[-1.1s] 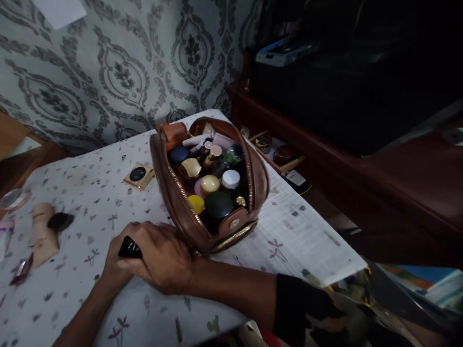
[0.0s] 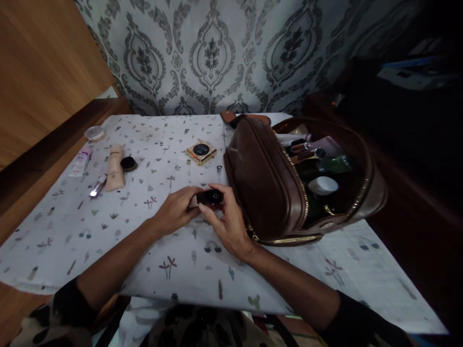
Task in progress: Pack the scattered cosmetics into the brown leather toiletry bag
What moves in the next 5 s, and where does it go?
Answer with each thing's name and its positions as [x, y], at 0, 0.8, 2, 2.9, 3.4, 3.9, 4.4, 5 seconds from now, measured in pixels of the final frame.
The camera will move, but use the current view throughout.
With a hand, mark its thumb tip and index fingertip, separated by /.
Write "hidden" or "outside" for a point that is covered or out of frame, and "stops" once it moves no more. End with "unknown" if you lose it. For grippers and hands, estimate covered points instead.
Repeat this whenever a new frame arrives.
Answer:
foundation bottle with black cap: [205, 199] [200, 194] [200, 193] [199, 195] [349, 246] outside [322, 204] [325, 216]
left hand: [203, 205]/[203, 197] [201, 204]/[195, 198] [201, 203]/[196, 195] [197, 201]/[192, 179] [265, 252]/[260, 168] [274, 224]/[330, 201] [268, 225]/[318, 197] [269, 222]/[320, 196]
right hand: [201, 204]/[207, 185] [206, 188]/[210, 183] [204, 188]/[208, 184] [195, 197]/[202, 178] unknown

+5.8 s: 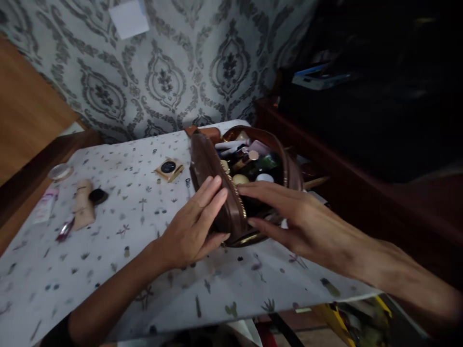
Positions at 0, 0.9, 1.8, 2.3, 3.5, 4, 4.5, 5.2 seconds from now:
small jar with black lid: [98, 197] [98, 197] [117, 210] [128, 215] [152, 225] [156, 228] [148, 215] [152, 215]
left hand: [225, 232]/[228, 191] [108, 201]/[91, 191] [125, 211]/[128, 197] [128, 215]/[139, 200] [155, 234]/[151, 202] [149, 235]/[150, 204] [149, 227]/[154, 204] [180, 220]/[187, 191]
right hand: [248, 218]/[226, 195] [193, 271]/[172, 267] [143, 230]/[140, 229] [150, 221]/[147, 220] [142, 237]/[144, 210] [150, 237]/[148, 220] [144, 225]/[154, 207] [156, 231]/[150, 188]

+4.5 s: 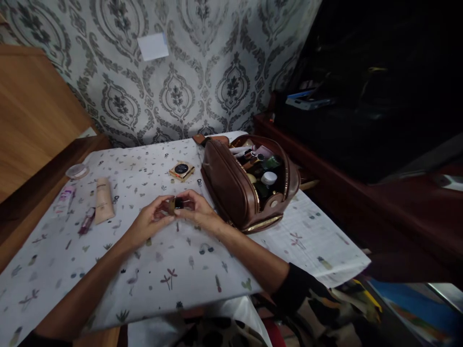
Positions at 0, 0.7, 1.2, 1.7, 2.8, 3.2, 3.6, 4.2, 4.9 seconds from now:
small jar with black lid: [174, 205] [214, 183] [261, 157] hidden hidden hidden hidden hidden hidden
square gold compact: [182, 171] [182, 171] [182, 171] [182, 171] [182, 171] [182, 171] [184, 169] [182, 179] [184, 187]
left hand: [175, 215]/[175, 198] [212, 202]/[216, 181] [234, 208]/[257, 186] [227, 213]/[250, 188] [222, 209]/[245, 193] [187, 199]/[187, 176] [190, 175]/[178, 162] [184, 185]/[185, 172] [176, 187]/[177, 180]
right hand: [173, 212]/[178, 199] [213, 197]/[211, 167] [260, 164]/[253, 147] [249, 177]/[251, 176] [247, 156]/[265, 163] [258, 153]/[253, 164] [193, 222]/[203, 232] [189, 198]/[188, 191] [186, 201]/[185, 189]

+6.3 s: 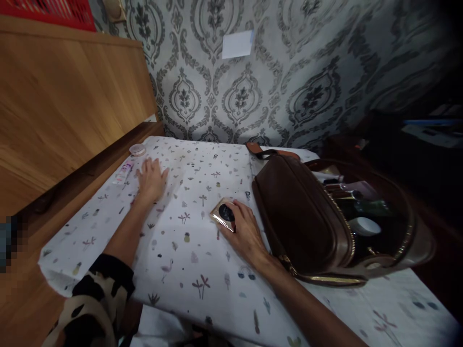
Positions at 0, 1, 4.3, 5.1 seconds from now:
square gold compact: [225, 215] [229, 204] stops
round pale pink compact: [137, 149] [137, 149] hidden [169, 161]
left hand: [167, 169]/[160, 161] [153, 173]/[151, 178] [147, 150]/[141, 146] [169, 146]/[172, 149]
right hand: [221, 223]/[223, 205] [228, 219]/[232, 201] [191, 222]/[184, 221] [196, 219]/[191, 219]

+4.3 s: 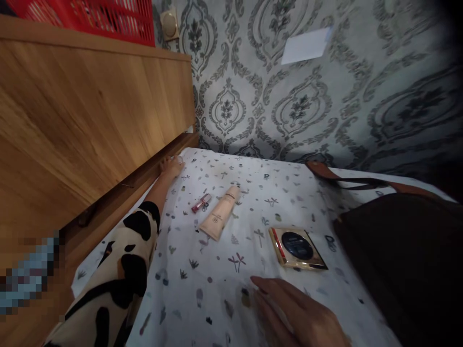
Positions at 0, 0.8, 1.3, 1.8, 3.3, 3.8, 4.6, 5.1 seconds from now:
square gold compact: [297, 248] [297, 248] [297, 248] [297, 248] [296, 245] [298, 246] [303, 248] [308, 248]
pink lip gloss: [200, 203] [200, 203] [200, 203] hidden [215, 213] [219, 220] [218, 225] [218, 235]
round pale pink compact: hidden [209, 179] [227, 179] [261, 206] [263, 212] stops
left hand: [185, 163]/[179, 158] [212, 162]/[212, 164] [235, 164]/[230, 167] [277, 182]/[264, 187] [218, 219]/[219, 208] [220, 224]/[221, 219] [220, 228]/[218, 226] [224, 229]/[217, 222]
right hand: [264, 291]/[247, 281] [267, 283]/[254, 277] [267, 283]/[253, 277] [268, 284]/[254, 276] [299, 262]/[299, 243] [302, 265]/[296, 244] [306, 267]/[298, 244] [306, 268]/[296, 246]

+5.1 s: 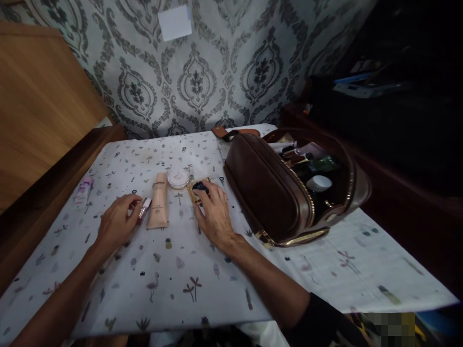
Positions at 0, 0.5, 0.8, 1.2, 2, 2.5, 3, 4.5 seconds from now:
pink lip gloss: [143, 210] [142, 214] [145, 231] [145, 250] [196, 252] [211, 269] [217, 244] hidden
left hand: [142, 203]/[142, 201] [138, 218]/[139, 214] [141, 225]/[136, 216] [135, 263]/[136, 237] [187, 261]/[185, 246] [193, 274]/[197, 263] [195, 244]/[192, 226] [278, 215]/[323, 190]
right hand: [197, 203]/[192, 192] [198, 202]/[191, 193] [197, 202]/[191, 193] [197, 202]/[191, 194] [197, 201]/[190, 194] [191, 208]/[184, 199] [215, 239]/[205, 231] [460, 167]/[461, 164]

